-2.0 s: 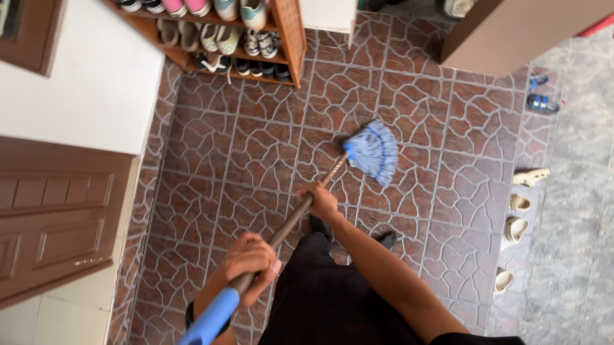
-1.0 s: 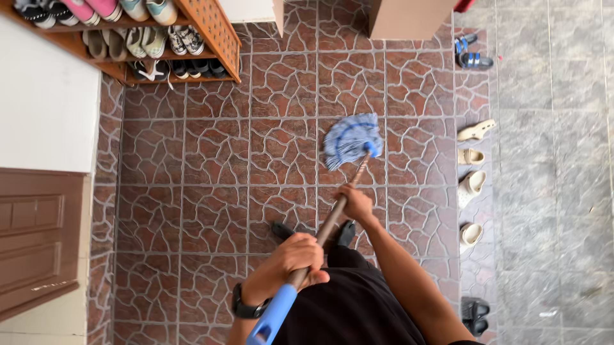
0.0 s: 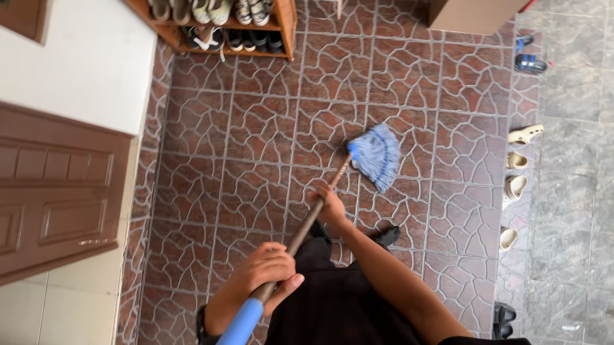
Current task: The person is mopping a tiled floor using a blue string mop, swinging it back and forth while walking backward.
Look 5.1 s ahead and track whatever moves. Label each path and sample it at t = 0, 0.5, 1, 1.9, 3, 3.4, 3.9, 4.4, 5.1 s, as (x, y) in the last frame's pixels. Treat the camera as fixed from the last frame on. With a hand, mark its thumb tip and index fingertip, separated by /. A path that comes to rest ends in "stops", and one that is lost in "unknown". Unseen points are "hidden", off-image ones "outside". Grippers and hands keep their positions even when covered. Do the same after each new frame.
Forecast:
blue string mop with brown handle: (315, 211) (304, 268) (407, 273) (340, 314) outside outside outside outside outside
left hand: (303, 278)/(288, 285) outside outside outside outside outside outside outside outside
right hand: (314, 202)/(315, 199) (297, 251)/(302, 248) (394, 252)/(396, 247) (337, 277)/(339, 275) outside/(387, 339) outside outside outside outside

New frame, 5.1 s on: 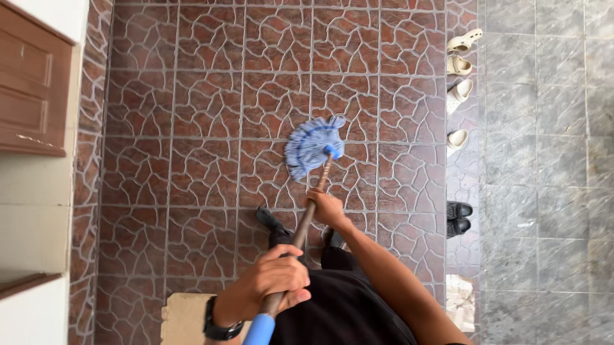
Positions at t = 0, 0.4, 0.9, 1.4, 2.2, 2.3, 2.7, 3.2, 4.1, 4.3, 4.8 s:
blue string mop with brown handle: (308, 215) (381, 224) (323, 233) (208, 254) (266, 296) (280, 295) (363, 299) (299, 313) outside outside (351, 342)
left hand: (310, 296)/(296, 291) (373, 286)/(357, 278) (291, 290)/(281, 284) outside outside outside outside outside outside outside outside
right hand: (308, 208)/(307, 200) (378, 209)/(381, 206) (332, 214)/(334, 213) (229, 226)/(228, 224) (272, 264)/(275, 260) (285, 262)/(288, 259) (367, 267)/(366, 264) (309, 274)/(314, 273) outside/(202, 339) (235, 325)/(243, 318) (356, 307)/(358, 302)

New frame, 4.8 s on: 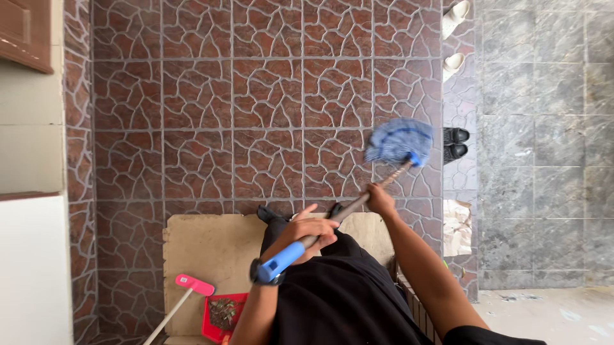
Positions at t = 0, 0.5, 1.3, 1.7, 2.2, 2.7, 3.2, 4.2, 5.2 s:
blue string mop with brown handle: (357, 204) (336, 225) (174, 272) (236, 257) (376, 252) (376, 235) (363, 220) (317, 199) (342, 171)
left hand: (333, 239)/(328, 239) (317, 280)/(309, 282) outside (164, 334)/(151, 339) (352, 286)/(343, 283) (372, 260)/(361, 262) (353, 238)/(340, 248) (338, 251)/(331, 269) (321, 207)/(317, 208)
right hand: (359, 193)/(361, 189) (333, 209)/(338, 209) (187, 261)/(201, 256) (245, 246)/(255, 247) (375, 235)/(380, 244) (368, 221)/(371, 228) (356, 207)/(361, 211) (300, 189)/(306, 184) (339, 161)/(343, 161)

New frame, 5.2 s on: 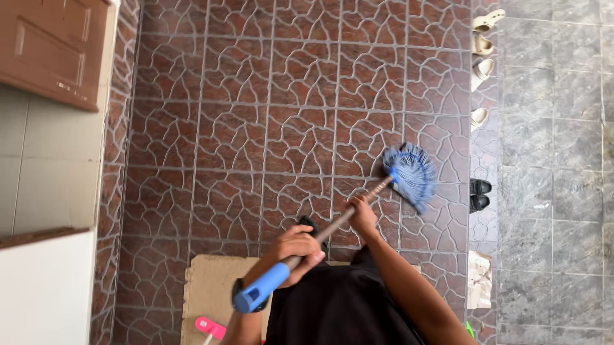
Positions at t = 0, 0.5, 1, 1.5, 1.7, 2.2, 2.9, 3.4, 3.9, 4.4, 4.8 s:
blue string mop with brown handle: (345, 216) (269, 208) (312, 210) (403, 180) (417, 175) (335, 134) (273, 121) (366, 97) (415, 102) (341, 72) (272, 59)
left hand: (322, 257)/(318, 258) (267, 272)/(252, 289) (335, 272)/(314, 280) (412, 211)/(403, 203) (417, 189)/(411, 171) (336, 145)/(319, 149) (288, 135)/(261, 144) (390, 101)/(370, 99) (414, 95)/(408, 83) (337, 50)/(317, 52) (273, 46)/(258, 58)
right hand: (344, 203)/(347, 203) (266, 198)/(270, 197) (300, 207)/(303, 204) (392, 179)/(394, 178) (405, 175)/(409, 177) (333, 139)/(337, 136) (266, 139)/(274, 140) (351, 116)/(356, 117) (404, 118)/(410, 123) (336, 93)/(341, 99) (271, 82)/(277, 84)

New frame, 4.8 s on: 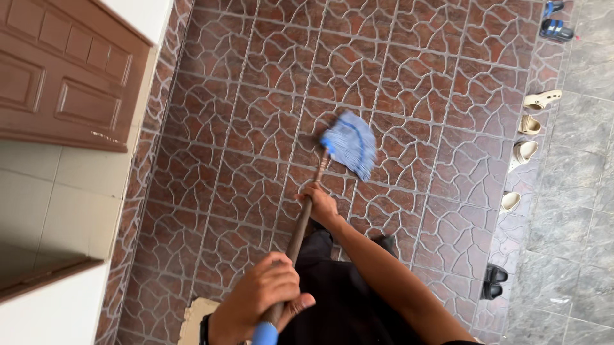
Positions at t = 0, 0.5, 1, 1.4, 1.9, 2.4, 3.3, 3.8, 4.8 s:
blue string mop with brown handle: (305, 213) (330, 217) (443, 208) (461, 210) (377, 163) (312, 153) (441, 141) (412, 116) (319, 99)
left hand: (315, 300)/(294, 302) (361, 302)/(328, 297) (472, 263)/(453, 249) (492, 236)/(478, 227) (391, 190)/(371, 190) (355, 190)/(333, 199) (450, 135)/(439, 137) (426, 81)/(415, 85) (317, 82)/(300, 99)
right hand: (299, 197)/(305, 196) (316, 205)/(321, 206) (417, 201)/(419, 197) (438, 205)/(442, 208) (366, 160)/(369, 163) (296, 160)/(299, 155) (425, 154)/(426, 150) (398, 138)/(399, 136) (308, 120)/(314, 119)

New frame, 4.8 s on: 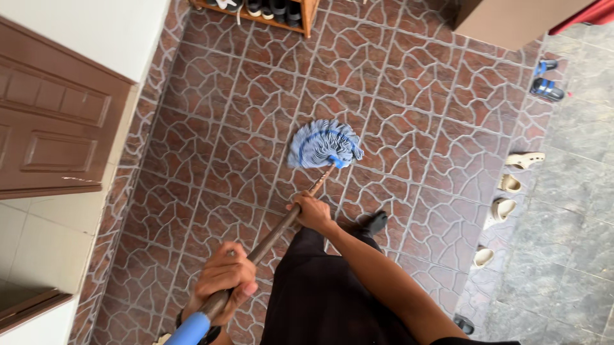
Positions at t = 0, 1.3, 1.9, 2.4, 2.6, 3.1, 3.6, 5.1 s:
blue string mop with brown handle: (289, 218) (392, 187) (263, 159) (314, 166) (370, 158) (462, 168) (395, 131) (412, 86)
left hand: (258, 284)/(241, 292) (387, 200)/(374, 205) (237, 196)/(225, 212) (284, 199)/(273, 205) (360, 182)/(348, 185) (471, 170)/(463, 169) (393, 122)/(380, 127) (436, 76)/(415, 82)
right hand: (287, 209)/(295, 205) (385, 184)/(389, 187) (271, 158)/(274, 153) (310, 166)/(317, 165) (358, 161)/(363, 161) (448, 171)/(452, 171) (385, 142)/(388, 143) (388, 107)/(390, 103)

